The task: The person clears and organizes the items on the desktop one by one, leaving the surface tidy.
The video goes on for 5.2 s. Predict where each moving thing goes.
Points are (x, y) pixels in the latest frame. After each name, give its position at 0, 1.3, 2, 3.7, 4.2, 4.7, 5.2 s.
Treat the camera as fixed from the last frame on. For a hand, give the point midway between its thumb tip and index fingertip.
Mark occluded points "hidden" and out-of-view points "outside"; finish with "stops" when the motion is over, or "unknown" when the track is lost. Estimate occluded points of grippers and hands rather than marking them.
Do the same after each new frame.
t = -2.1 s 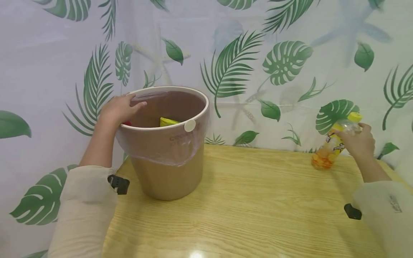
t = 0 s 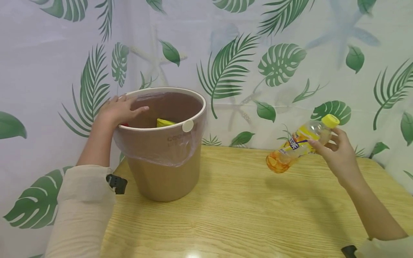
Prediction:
plastic iced tea bottle with yellow cap: (301, 144) (288, 129) (278, 119) (242, 85) (220, 90) (201, 97) (189, 102)
right hand: (317, 132) (306, 121) (299, 111) (269, 82) (249, 86) (229, 91) (217, 95)

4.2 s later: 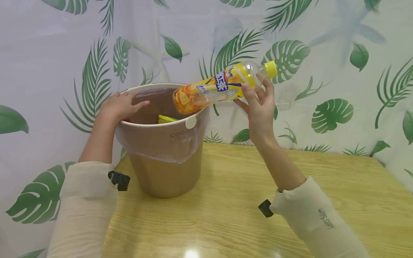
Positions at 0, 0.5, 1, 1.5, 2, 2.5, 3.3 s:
plastic iced tea bottle with yellow cap: (223, 87) (203, 94) (191, 99) (184, 101) (182, 106) (179, 104) (176, 116)
right hand: (253, 83) (233, 88) (221, 92) (210, 95) (208, 97) (202, 94) unknown

